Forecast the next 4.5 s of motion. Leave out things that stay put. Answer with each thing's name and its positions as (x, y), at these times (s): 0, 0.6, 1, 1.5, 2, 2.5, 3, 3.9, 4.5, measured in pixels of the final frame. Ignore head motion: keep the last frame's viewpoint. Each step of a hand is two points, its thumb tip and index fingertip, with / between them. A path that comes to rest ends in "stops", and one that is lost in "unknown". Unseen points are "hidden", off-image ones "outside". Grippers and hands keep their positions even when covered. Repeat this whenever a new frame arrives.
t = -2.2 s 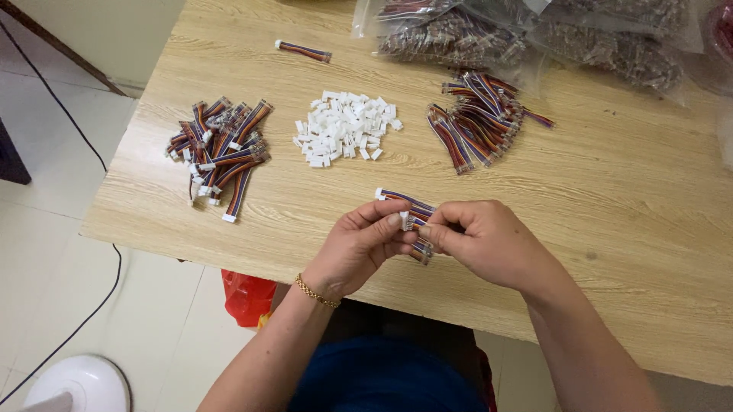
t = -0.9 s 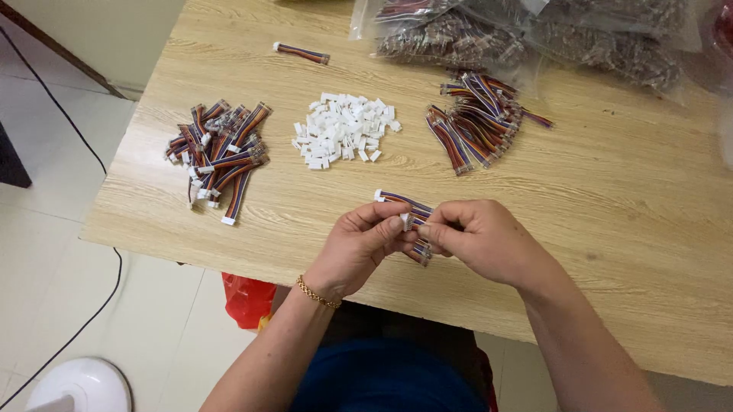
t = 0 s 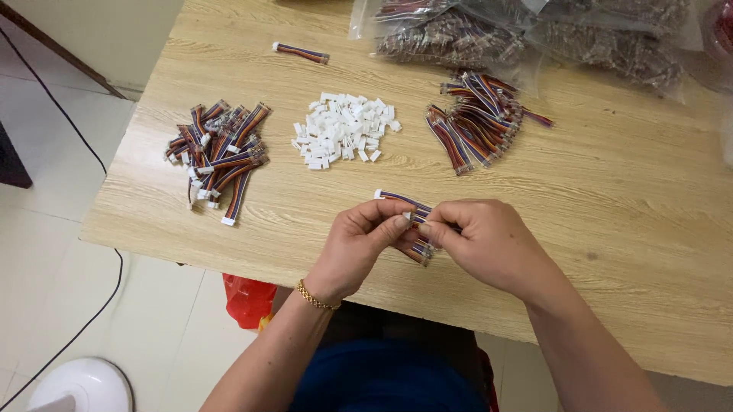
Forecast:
right hand: (429, 226)/(433, 241) (430, 219)/(430, 233) (431, 219)/(427, 230) (424, 211)/(424, 215) (424, 209)/(425, 220) (426, 215)/(425, 218) (428, 216)/(428, 219) (427, 217)/(430, 218) (424, 220)/(428, 227)

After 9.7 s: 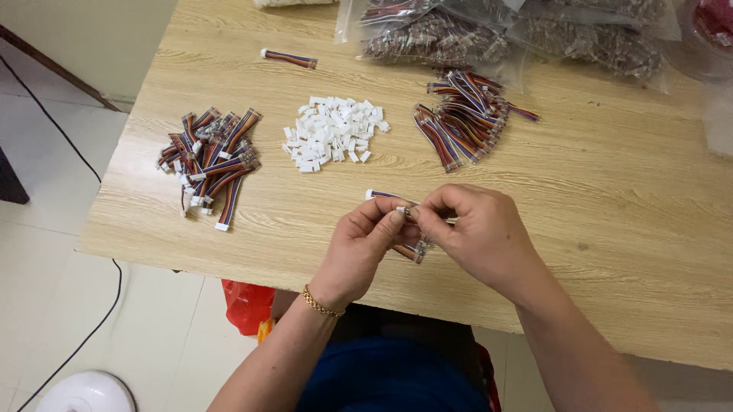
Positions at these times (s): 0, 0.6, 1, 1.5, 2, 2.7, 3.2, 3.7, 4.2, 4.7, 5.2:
multicolored ribbon cable: (418, 215) (421, 216) (426, 231) (420, 246) (403, 247) (411, 259) (416, 254) (412, 221) (407, 191) (399, 200) (399, 200)
small white connector housing: (401, 211) (404, 211) (407, 213) (407, 214) (398, 213) (402, 218) (405, 221) (402, 209) (371, 198) (370, 191) (370, 191)
multicolored ribbon cable: hidden hidden hidden hidden hidden hidden hidden (437, 143) (437, 143) (443, 137) (419, 163)
left hand: (398, 212)/(408, 208) (403, 213)/(413, 209) (405, 219)/(416, 214) (404, 220)/(413, 213) (396, 219)/(407, 210) (398, 226)/(410, 216) (404, 227)/(415, 219) (403, 213)/(412, 206) (372, 201)/(374, 186) (376, 212)/(379, 196) (403, 194)/(414, 178)
right hand: (421, 212)/(425, 219) (422, 213)/(426, 218) (425, 217)/(428, 223) (430, 232)/(430, 236) (425, 229)/(420, 231) (425, 236)/(419, 238) (424, 238)/(429, 250) (420, 217)/(418, 231) (449, 179)/(461, 171) (461, 150)/(465, 160) (455, 173)/(450, 187)

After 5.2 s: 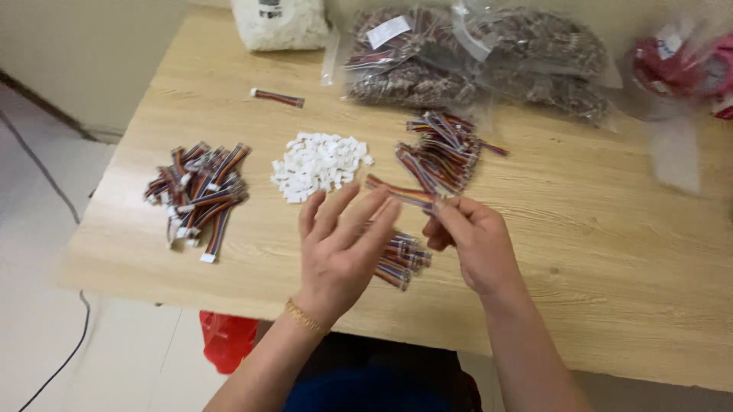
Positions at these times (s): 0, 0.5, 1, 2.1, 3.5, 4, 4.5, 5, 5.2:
multicolored ribbon cable: (403, 193) (408, 241) (415, 237) (403, 266) (407, 238) (409, 235) (414, 241) (412, 252) (412, 259)
small white connector housing: hidden hidden hidden hidden (350, 187) (359, 203) (368, 221) (379, 241) (381, 252)
left hand: (390, 222)/(400, 208) (401, 250)/(405, 245) (390, 250)/(406, 262) (400, 271)/(394, 275) (344, 194)/(342, 190) (355, 198)/(355, 201) (353, 211)/(361, 197) (375, 240)/(384, 229) (378, 246)/(388, 239)
right hand: (437, 202)/(433, 216) (405, 246)/(408, 219) (442, 215)/(440, 230) (404, 274)/(407, 281) (397, 233)/(394, 241) (397, 229)/(396, 240) (404, 236)/(401, 247) (408, 253)/(406, 264) (410, 259)/(409, 270)

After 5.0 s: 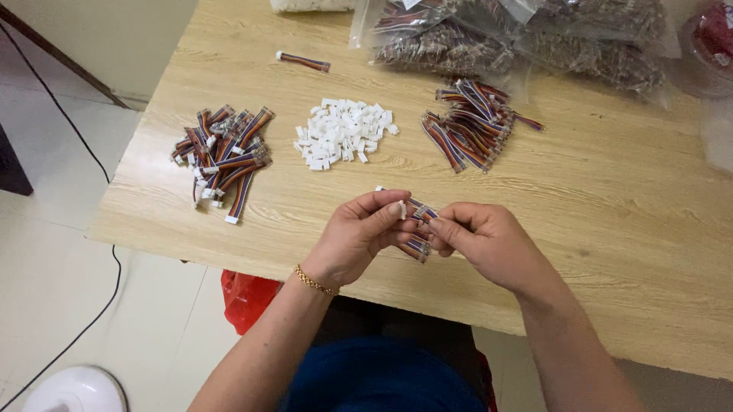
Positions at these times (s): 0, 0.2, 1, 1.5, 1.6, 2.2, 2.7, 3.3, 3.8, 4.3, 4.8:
multicolored ribbon cable: (435, 221) (435, 228) (434, 221) (429, 226) (429, 226) (428, 231) stops
small white connector housing: (402, 209) (404, 220) (396, 217) (392, 215) (393, 213) (396, 209) (402, 220) stops
left hand: (397, 208)/(407, 198) (401, 213)/(411, 207) (403, 226)/(410, 194) (389, 218)/(395, 204) (390, 217)/(396, 203) (388, 212)/(394, 203) (396, 216)/(406, 208) (397, 216)/(407, 210) stops
right hand: (431, 223)/(428, 234) (433, 228)/(431, 240) (426, 220)/(423, 236) (424, 228)/(423, 244) (423, 229)/(422, 244) (423, 230)/(421, 245) (424, 234)/(424, 249) (421, 239)/(419, 250) (420, 239)/(419, 252) (423, 240)/(425, 254) (423, 239)/(427, 254)

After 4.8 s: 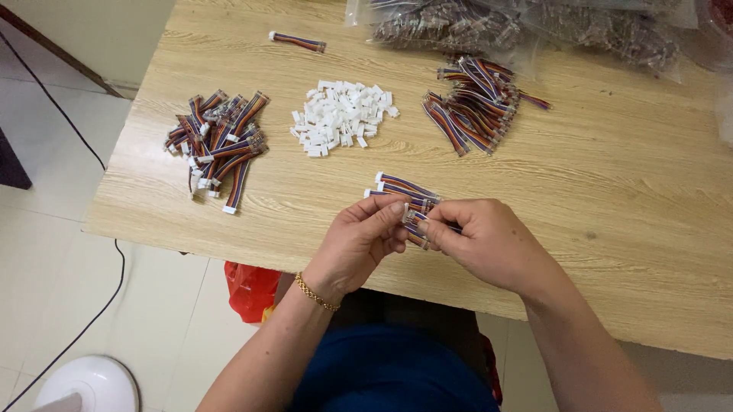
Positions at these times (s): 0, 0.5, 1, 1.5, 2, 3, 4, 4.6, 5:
right hand: (425, 227)/(429, 241) (428, 229)/(430, 243) (427, 226)/(429, 240) (429, 228)/(430, 242) (428, 227)/(431, 239) (430, 229)/(430, 241) (425, 224)/(422, 229) (427, 224)/(426, 230) (433, 223)/(430, 230)

